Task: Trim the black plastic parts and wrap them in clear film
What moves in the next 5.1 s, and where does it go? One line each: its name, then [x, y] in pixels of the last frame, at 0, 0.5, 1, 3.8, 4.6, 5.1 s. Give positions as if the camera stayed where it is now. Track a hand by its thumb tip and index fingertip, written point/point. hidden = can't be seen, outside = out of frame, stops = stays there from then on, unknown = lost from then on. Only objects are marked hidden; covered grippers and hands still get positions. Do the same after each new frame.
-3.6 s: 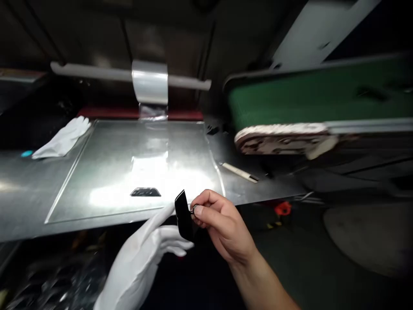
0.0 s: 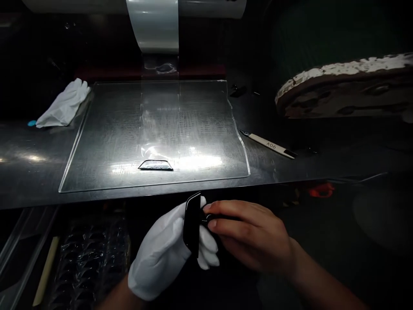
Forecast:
black trapezoid plastic part: [192, 224] [197, 220] [200, 217] [179, 228] [154, 226] [162, 228]
cream craft knife: [270, 146] [270, 146] [270, 146] [263, 135] [173, 217] [180, 226]
left hand: [180, 215]/[205, 203] [193, 216]/[210, 201] [178, 203]/[207, 207] [167, 216]/[179, 202] [147, 213]/[173, 199] [155, 215]/[181, 202]
right hand: [220, 232]/[208, 230] [217, 228]/[211, 207] [215, 225]/[210, 216] [264, 142]/[255, 134] [178, 223]/[163, 215] [189, 229]/[168, 220]

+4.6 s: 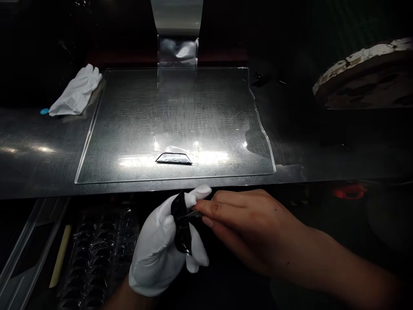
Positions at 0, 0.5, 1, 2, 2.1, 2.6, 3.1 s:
black trapezoid plastic part: [181, 224] [190, 227] [185, 223] [203, 229] [203, 229] [201, 223] [186, 213]
cream craft knife: [197, 214] [206, 224] [212, 230] [213, 201] [213, 201] [229, 194] [215, 218]
left hand: [173, 210]/[199, 196] [182, 212]/[208, 199] [174, 208]/[200, 198] [207, 217]/[217, 220] [209, 217]/[217, 220] [196, 212]/[210, 208] [177, 203]/[188, 196]
right hand: [208, 222]/[190, 213] [220, 229]/[195, 218] [227, 235]/[200, 221] [227, 209]/[210, 191] [226, 209]/[210, 191] [244, 202]/[229, 190] [227, 227]/[223, 229]

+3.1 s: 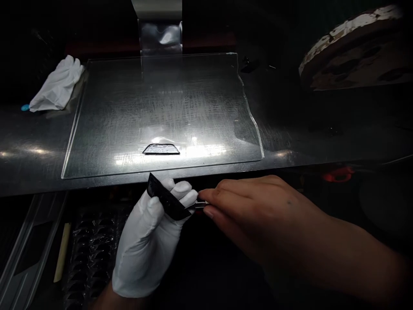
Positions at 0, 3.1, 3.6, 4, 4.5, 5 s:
black trapezoid plastic part: [168, 199] hidden hidden hidden [193, 202] [173, 186]
cream craft knife: [201, 204] [292, 135] stops

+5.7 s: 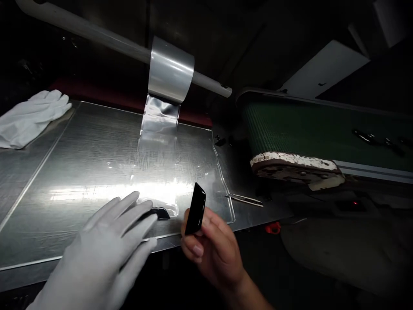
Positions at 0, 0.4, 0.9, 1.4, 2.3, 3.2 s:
black trapezoid plastic part: [196, 209] [156, 192] stops
cream craft knife: [245, 200] [245, 200] [245, 200] [255, 200] [189, 198] [248, 200]
left hand: [153, 239]/[163, 216] [161, 248]/[166, 227] [160, 247]/[165, 227] unknown
right hand: [202, 213]/[200, 228] [169, 193]/[172, 193] [191, 188]/[192, 191] [254, 202]/[252, 198] [202, 201]/[192, 196] [182, 205]/[171, 204]

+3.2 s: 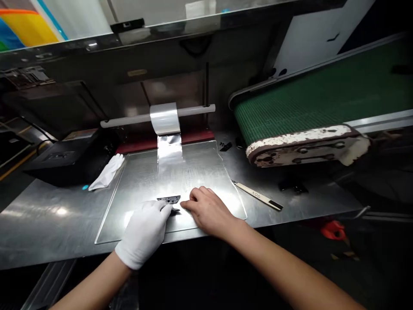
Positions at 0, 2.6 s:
black trapezoid plastic part: [173, 211] [124, 232]
left hand: [164, 213]/[171, 214] [146, 226]/[153, 217]
right hand: [188, 206]/[180, 206] [199, 241]/[183, 234]

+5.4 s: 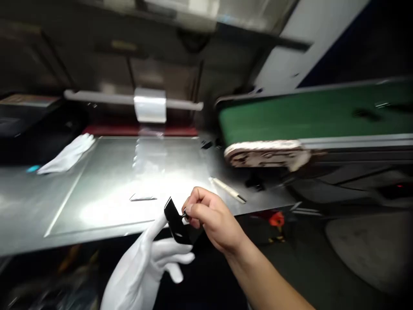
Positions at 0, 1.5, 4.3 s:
black trapezoid plastic part: [177, 221] [180, 262] [220, 254]
left hand: [164, 248]/[173, 216] [166, 255]/[179, 238] [230, 236]/[230, 236]
right hand: [185, 213]/[190, 214] [189, 255]/[183, 248] [303, 228]/[293, 227]

